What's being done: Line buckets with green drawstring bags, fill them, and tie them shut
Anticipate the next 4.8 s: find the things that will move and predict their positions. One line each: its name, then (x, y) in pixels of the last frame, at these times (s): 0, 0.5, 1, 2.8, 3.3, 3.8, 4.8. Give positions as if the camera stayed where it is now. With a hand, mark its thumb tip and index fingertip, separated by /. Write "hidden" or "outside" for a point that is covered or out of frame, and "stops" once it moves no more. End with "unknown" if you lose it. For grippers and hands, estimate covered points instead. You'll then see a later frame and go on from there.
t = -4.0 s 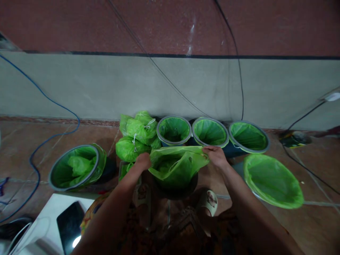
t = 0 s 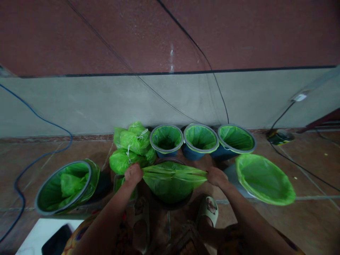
left hand: (139, 170)/(139, 168) (168, 179)/(169, 177) (165, 182)/(167, 182) (178, 198)/(174, 202) (168, 183)/(168, 184) (164, 173)/(164, 169) (164, 173)/(165, 173)
right hand: (209, 175)/(207, 178) (206, 175)/(206, 177) (208, 175)/(207, 177) (178, 174)/(175, 173) (181, 171)/(177, 171) (178, 173)/(176, 171) (177, 171)/(173, 167)

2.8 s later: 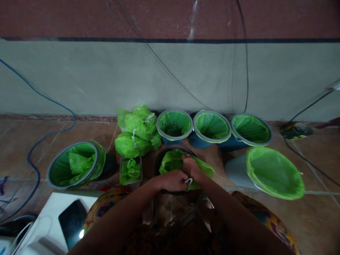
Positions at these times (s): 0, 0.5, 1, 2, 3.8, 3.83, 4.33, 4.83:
green drawstring bag: (178, 164) (177, 167) (179, 171) (179, 172) (184, 169) stops
left hand: (187, 186)/(183, 189) (175, 170)/(175, 171) (171, 160)/(171, 156) (171, 159)/(172, 160) (186, 154)/(189, 149) (187, 156)/(190, 152) (182, 149)/(184, 155) (184, 151)/(186, 159)
right hand: (185, 162)/(181, 160) (189, 159)/(185, 158) (187, 161)/(184, 159) (185, 159)/(181, 154) (195, 140)/(191, 140) (196, 139)/(192, 140) (197, 142)/(192, 147) (191, 150)/(187, 145)

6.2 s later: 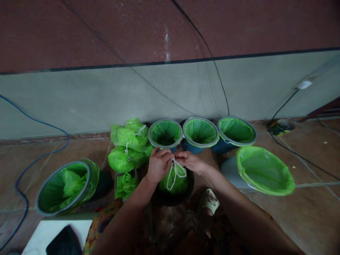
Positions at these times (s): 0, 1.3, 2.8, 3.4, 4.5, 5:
left hand: (172, 158)/(176, 158) (175, 157)/(175, 160) (174, 162)/(174, 161) (174, 158)/(177, 154) (170, 174)/(172, 174) (173, 167)/(172, 156)
right hand: (173, 163)/(172, 164) (175, 157)/(176, 161) (177, 166)/(177, 171) (174, 157)/(175, 163) (174, 175)/(169, 171) (173, 153)/(171, 153)

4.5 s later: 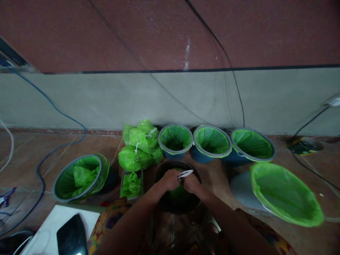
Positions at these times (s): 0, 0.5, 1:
green drawstring bag: (180, 191) (178, 188) (172, 195)
left hand: (178, 180)/(180, 180) (182, 173)/(182, 161) (180, 161)/(177, 170)
right hand: (181, 181)/(177, 176) (183, 159)/(181, 158) (176, 176)/(174, 163)

